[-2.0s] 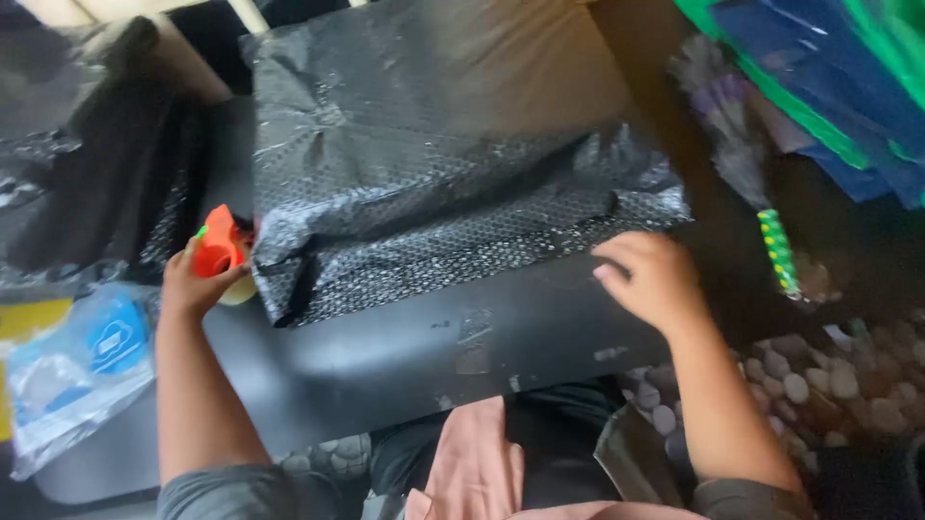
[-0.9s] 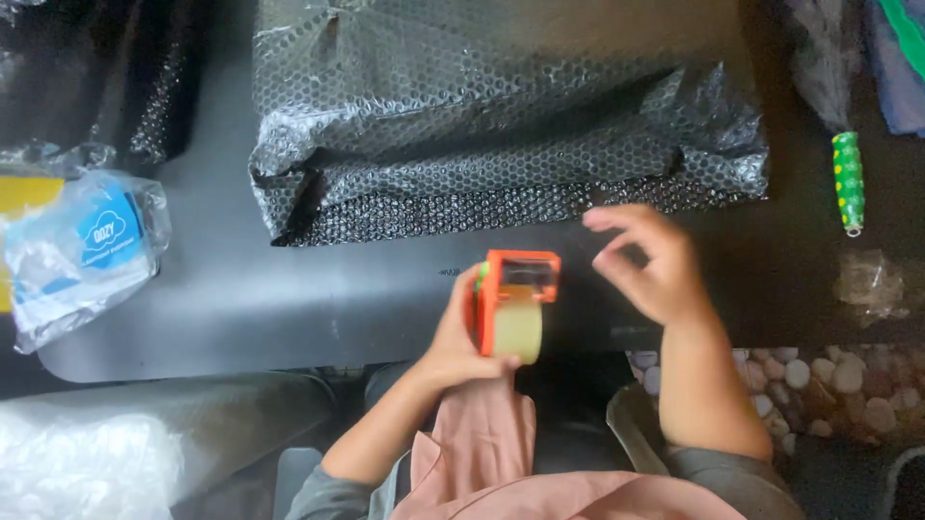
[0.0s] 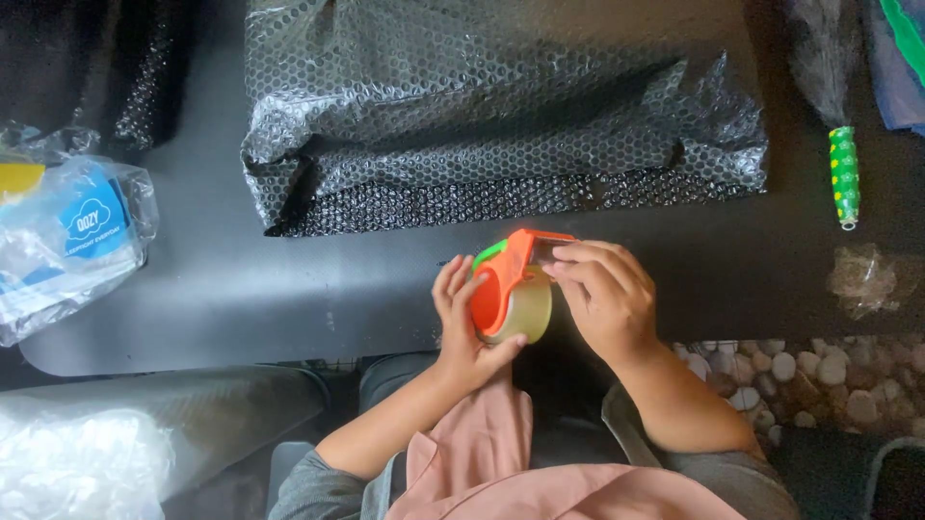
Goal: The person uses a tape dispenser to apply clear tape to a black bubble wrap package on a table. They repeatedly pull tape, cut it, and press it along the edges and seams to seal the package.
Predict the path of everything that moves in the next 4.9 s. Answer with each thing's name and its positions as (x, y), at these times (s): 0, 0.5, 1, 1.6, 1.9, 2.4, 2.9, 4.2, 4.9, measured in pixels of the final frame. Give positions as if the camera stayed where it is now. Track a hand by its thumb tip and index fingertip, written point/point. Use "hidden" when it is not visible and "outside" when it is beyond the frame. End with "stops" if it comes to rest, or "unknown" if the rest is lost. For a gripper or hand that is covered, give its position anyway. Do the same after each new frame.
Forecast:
orange tape dispenser with tape roll: (513, 289) (496, 268) (513, 289) (577, 305) (599, 313) (578, 302) (559, 315) (639, 351) (639, 291)
clear tape strip: hidden hidden hidden hidden hidden (660, 336) (649, 289) (750, 331) (879, 323)
left hand: (527, 339)/(486, 277) (511, 320)/(480, 314) (506, 333)/(483, 330) (574, 369)/(532, 345) (587, 371)/(562, 353) (568, 370)/(524, 340) (536, 368)/(514, 344) (606, 401)/(621, 319) (625, 350)/(593, 317)
right hand: (548, 260)/(551, 273) (547, 258)/(557, 265) (572, 275)/(583, 277) (639, 312)/(657, 318) (651, 327)/(669, 338) (702, 335)/(709, 350) (646, 267)/(676, 275) (758, 330)/(781, 348) (883, 321)/(886, 346)

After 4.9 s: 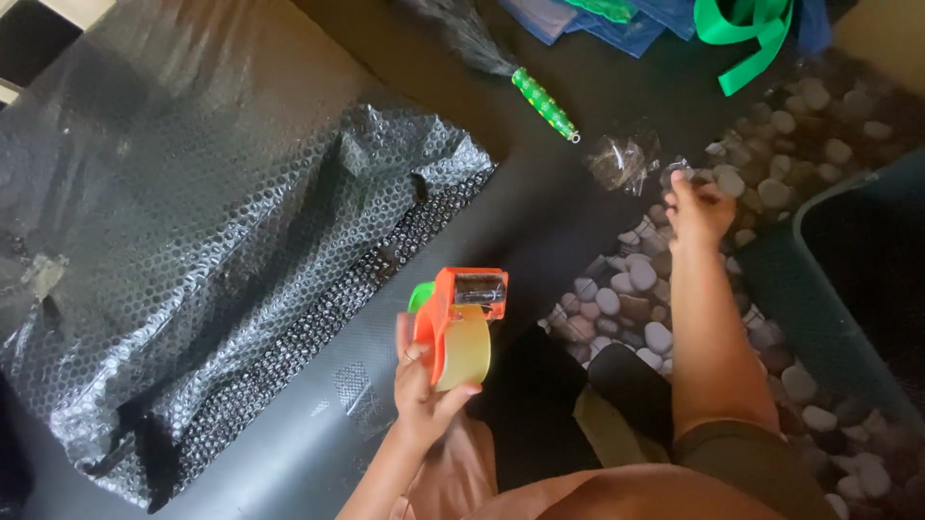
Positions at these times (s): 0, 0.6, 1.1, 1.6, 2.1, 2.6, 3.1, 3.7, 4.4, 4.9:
clear tape strip: hidden hidden hidden hidden (477, 284) (479, 259) (493, 257) (623, 183) (650, 202) hidden
left hand: (475, 388)/(441, 374) (472, 376)/(452, 356) (481, 375)/(460, 350) (469, 373)/(450, 347) (460, 376)/(436, 362) (466, 380)/(451, 354) (462, 377)/(450, 355) (457, 378)/(450, 352) (463, 375)/(447, 361) (476, 371)/(466, 349)
right hand: (677, 173)/(695, 188) (641, 182)/(662, 159) (468, 298)/(477, 304) (471, 308)/(482, 305) (487, 269)/(505, 268) (463, 246)/(483, 242) (468, 263)/(484, 262) (619, 190)/(635, 192) (645, 202)/(645, 212) (629, 213)/(655, 185)

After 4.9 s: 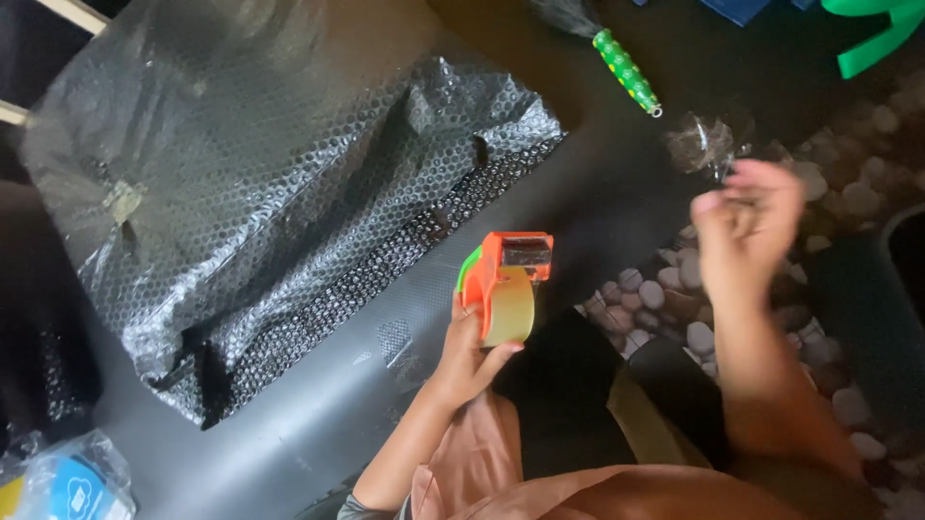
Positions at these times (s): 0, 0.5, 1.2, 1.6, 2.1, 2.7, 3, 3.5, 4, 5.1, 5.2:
orange tape dispenser with tape roll: (502, 286) (496, 293) (530, 357) (532, 363) (529, 363) (496, 363) (481, 318) (477, 277) (481, 281) (513, 350) (508, 352)
clear tape strip: hidden hidden hidden (582, 301) (585, 304) (662, 220) (832, 124) hidden hidden hidden hidden
clear tape strip: hidden hidden hidden hidden hidden hidden hidden hidden hidden (582, 307) (578, 287)
left hand: (520, 343)/(511, 320) (520, 347)/(503, 296) (536, 421)/(523, 386) (532, 419)/(507, 411) (526, 421)/(485, 405) (501, 436)/(472, 383) (484, 378)/(448, 372) (493, 332)/(467, 325) (506, 334)/(489, 294) (520, 411)/(494, 384) (516, 409)/(477, 396)
right hand: (708, 197)/(744, 168) (521, 275)/(526, 281) (556, 337)/(571, 334) (583, 304)/(611, 297) (566, 293)/(592, 291) (669, 220)/(688, 217) (839, 122)/(846, 144) (859, 133)/(903, 144) (500, 248)/(504, 240) (597, 294)/(619, 297) (593, 284)/(612, 285)

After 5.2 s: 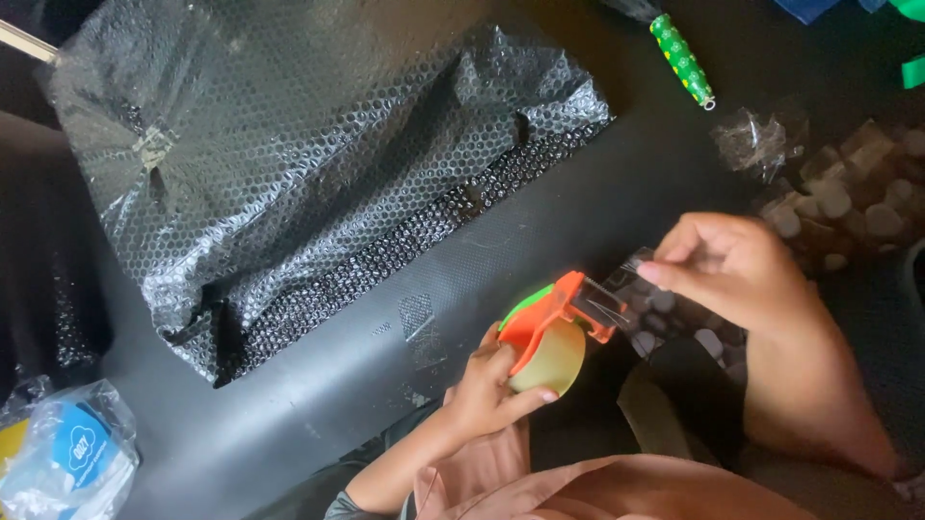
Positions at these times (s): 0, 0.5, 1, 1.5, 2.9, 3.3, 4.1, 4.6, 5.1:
orange tape dispenser with tape roll: (546, 337) (548, 344) (544, 342) (535, 318) (508, 306) (509, 310) (541, 334) (537, 343) (527, 343)
clear tape strip: (629, 276) (613, 282) (619, 252) (744, 219) hidden hidden hidden hidden hidden
left hand: (552, 395)/(509, 379) (552, 403)/(523, 380) (549, 399)/(515, 382) (540, 381)/(529, 346) (534, 370)/(515, 336) (517, 365)/(497, 346) (538, 395)/(511, 369) (529, 395)/(486, 383) (530, 400)/(486, 389)
right hand: (646, 274)/(667, 276) (598, 270)/(643, 274) (622, 235)/(655, 253) (749, 216)/(753, 240) (545, 282)/(542, 280) (534, 295)/(542, 295) (593, 281)/(640, 287) (576, 266)/(615, 247) (561, 278)/(599, 265)

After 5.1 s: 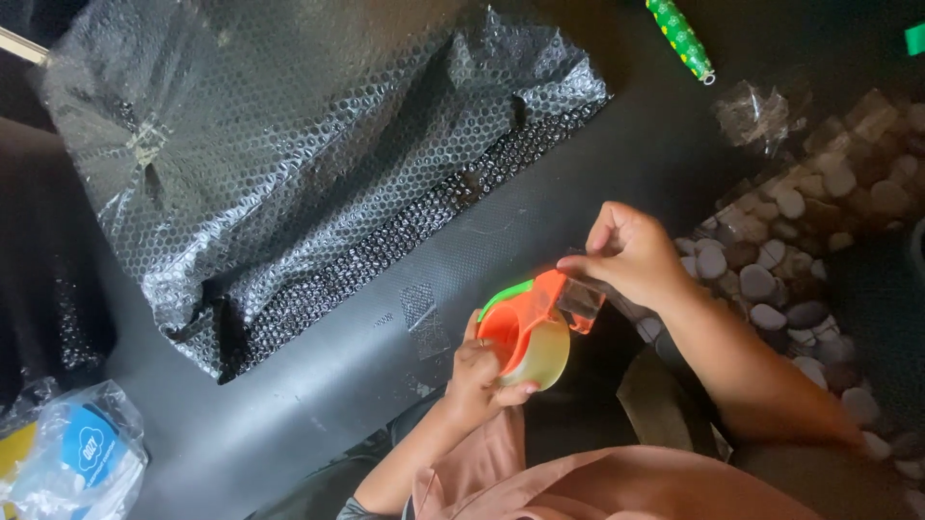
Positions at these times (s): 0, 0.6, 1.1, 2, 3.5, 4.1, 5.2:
orange tape dispenser with tape roll: (529, 331) (517, 294) (540, 264) (490, 292) (519, 333) (515, 349) (491, 336)
clear tape strip: (581, 267) outside (882, 85) hidden hidden hidden hidden
clear tape strip: hidden hidden hidden hidden (562, 307) (572, 265) (712, 224)
left hand: (533, 387)/(489, 379) (509, 348)/(482, 339) (531, 326)/(510, 313) (520, 346)/(492, 295) (529, 392)/(500, 366) (516, 396)/(475, 391) (490, 396)/(471, 368)
right hand: (561, 265)/(599, 250) outside (885, 85)/(908, 110) (512, 262)/(515, 250) (558, 298)/(593, 302) (555, 263)/(591, 247) (709, 221)/(716, 243)

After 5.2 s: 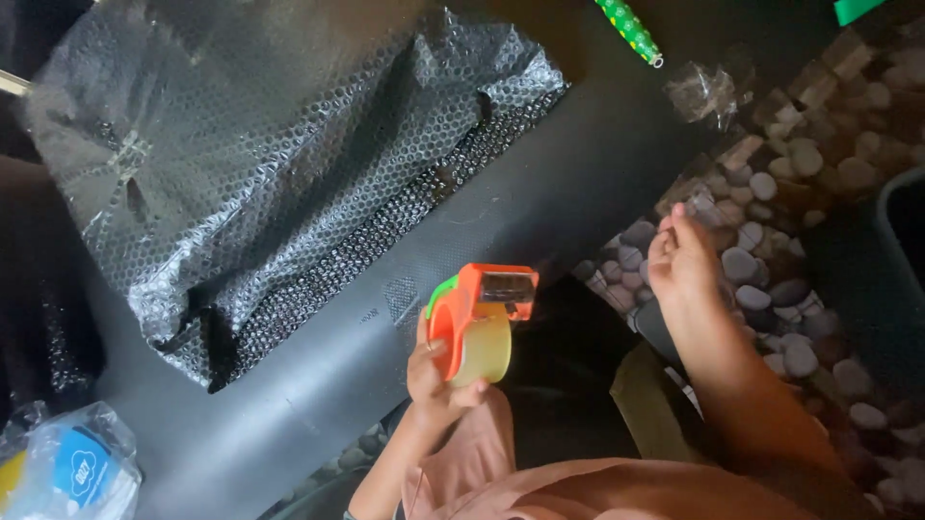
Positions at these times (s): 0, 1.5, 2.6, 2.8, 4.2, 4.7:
orange tape dispenser with tape roll: (473, 322) (105, 455) stops
black bubble wrap package: (289, 152) (289, 152) (319, 195) (340, 188) (317, 174) (313, 179)
left hand: (478, 385)/(459, 360) (144, 356)/(87, 362) (373, 331)/(344, 297) (403, 296)/(364, 260) (334, 230)/(327, 231) (349, 245)/(336, 226)
right hand: (676, 204)/(685, 224) (516, 57)/outside (408, 274)/(392, 268) (388, 307)/(380, 252) (355, 221)/(356, 218) (376, 255)/(339, 226)

